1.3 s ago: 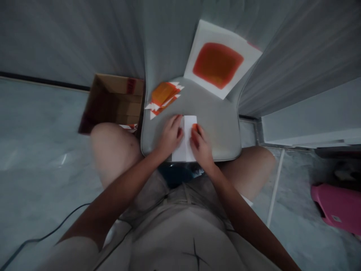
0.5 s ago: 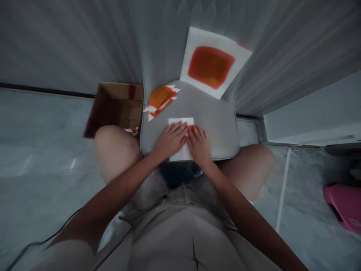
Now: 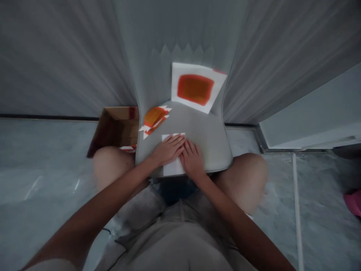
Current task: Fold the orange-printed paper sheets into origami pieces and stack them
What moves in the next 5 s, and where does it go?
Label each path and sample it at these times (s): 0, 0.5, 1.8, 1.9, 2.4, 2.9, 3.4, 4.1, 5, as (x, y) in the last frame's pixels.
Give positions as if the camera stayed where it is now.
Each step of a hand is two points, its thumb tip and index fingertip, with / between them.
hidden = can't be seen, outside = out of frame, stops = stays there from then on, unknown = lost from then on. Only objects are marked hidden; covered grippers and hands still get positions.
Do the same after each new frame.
left hand: (183, 148)/(187, 139) (184, 146)/(188, 136) (175, 144)/(176, 141) (175, 143)/(175, 139) (172, 145)/(175, 134) (172, 145)/(177, 136) (172, 145)/(176, 136) (172, 146)/(175, 137) (180, 147)/(177, 143)
right hand: (181, 153)/(180, 143) (183, 170)/(181, 156) (181, 142)/(175, 138) (181, 144)/(175, 139) (177, 146)/(174, 142) (177, 146)/(174, 144) (177, 146)/(174, 145) (183, 153)/(178, 147) (184, 148)/(183, 143)

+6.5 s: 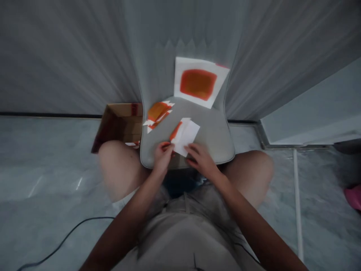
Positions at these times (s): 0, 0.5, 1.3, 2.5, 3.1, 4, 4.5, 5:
left hand: (174, 143)/(171, 143) (177, 148)/(176, 147) (177, 154)/(183, 150) (176, 159)/(186, 151) (178, 162)/(186, 150) (182, 164)/(185, 150) (182, 165)/(185, 150) (180, 160)/(183, 148)
right hand: (189, 157)/(183, 148) (186, 152)/(185, 151) (185, 142)/(188, 144) (185, 142)/(188, 143) (185, 142)/(188, 143) (191, 154)/(190, 144) (190, 154)/(192, 142) (196, 156)/(196, 145)

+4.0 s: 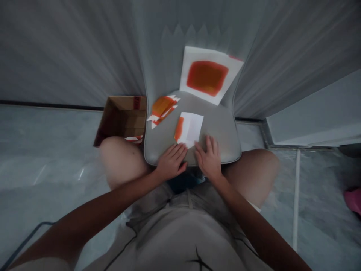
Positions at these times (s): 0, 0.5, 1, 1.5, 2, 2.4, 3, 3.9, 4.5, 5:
left hand: (186, 162)/(190, 148) (186, 163)/(189, 149) (184, 159)/(188, 147) (179, 157)/(188, 151) (183, 151)/(186, 146) (184, 150)/(186, 143) (182, 160)/(185, 145) (182, 125)/(177, 125) (183, 123)/(184, 121) (184, 126)/(189, 126)
right hand: (196, 153)/(195, 142) (195, 152)/(197, 141) (201, 156)/(201, 144) (193, 159)/(188, 150) (191, 157)/(186, 149) (189, 159)/(185, 149) (189, 158)/(183, 151) (184, 144)/(182, 138) stops

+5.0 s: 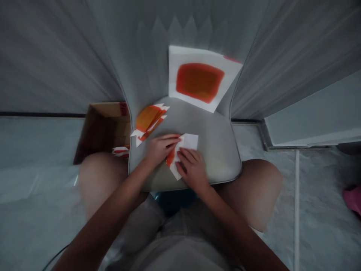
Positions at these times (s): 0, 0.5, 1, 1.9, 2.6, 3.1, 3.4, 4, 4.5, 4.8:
small folded white and orange paper: (181, 154) (181, 156) (182, 159) (188, 159) (190, 158) (189, 158) (188, 159) (189, 158) (183, 158) (183, 157)
left hand: (176, 141)/(182, 141) (176, 143)/(182, 143) (179, 147)/(182, 147) (188, 141)/(186, 145) (190, 144)/(188, 147) (189, 144)/(187, 147) (189, 145)/(185, 149) (185, 148)/(187, 148) (189, 141)/(185, 145) (188, 139)/(184, 143)
right hand: (177, 162)/(175, 153) (184, 135)/(183, 133) (184, 141)/(185, 139) (190, 140)/(189, 143) (190, 140)/(189, 142) (189, 140)/(190, 143) (189, 140)/(190, 143) (191, 141)/(190, 143) (190, 140)/(187, 144) (187, 137)/(190, 142)

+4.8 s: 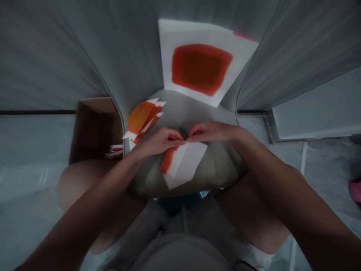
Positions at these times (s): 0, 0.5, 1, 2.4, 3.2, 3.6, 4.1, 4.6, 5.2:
small folded white and orange paper: (182, 163) (188, 158) (189, 150) (186, 155) (187, 155) (187, 155) (186, 154) stops
left hand: (188, 142)/(184, 145) (188, 141)/(185, 143) (184, 130)/(183, 133) (187, 130)/(186, 130) (186, 133)/(184, 133) (186, 132)/(185, 132) (188, 130)/(188, 131) (187, 130)/(187, 131) (188, 127)/(188, 128)
right hand: (187, 140)/(190, 144) (190, 130)/(189, 134) (194, 132)/(190, 130) (187, 134)/(189, 137) (185, 135)/(191, 137) (185, 136)/(191, 137) (185, 134)/(191, 136) stops

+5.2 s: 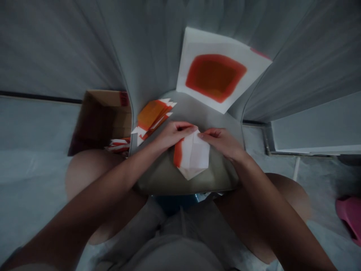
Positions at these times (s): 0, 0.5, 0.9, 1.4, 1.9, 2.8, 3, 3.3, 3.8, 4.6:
small folded white and orange paper: (192, 153) (189, 153) (188, 153) (186, 145) (181, 148) (179, 171) (179, 173) (177, 181) (176, 181) (188, 142)
left hand: (199, 128)/(197, 129) (199, 127)/(197, 129) (198, 127)/(196, 128) (192, 118)/(190, 120) (167, 127)/(166, 128) (160, 170)/(164, 165) (160, 186)/(167, 175) (157, 195)/(164, 188) (159, 190)/(166, 186) (166, 148)/(173, 145)
right hand: (198, 134)/(199, 139) (196, 134)/(198, 138) (197, 134)/(198, 140) (200, 137)/(202, 143) (214, 159)/(211, 154) (194, 179)/(190, 171) (191, 189)/(189, 177) (192, 195)/(188, 186) (190, 195)/(185, 188) (204, 152)/(198, 149)

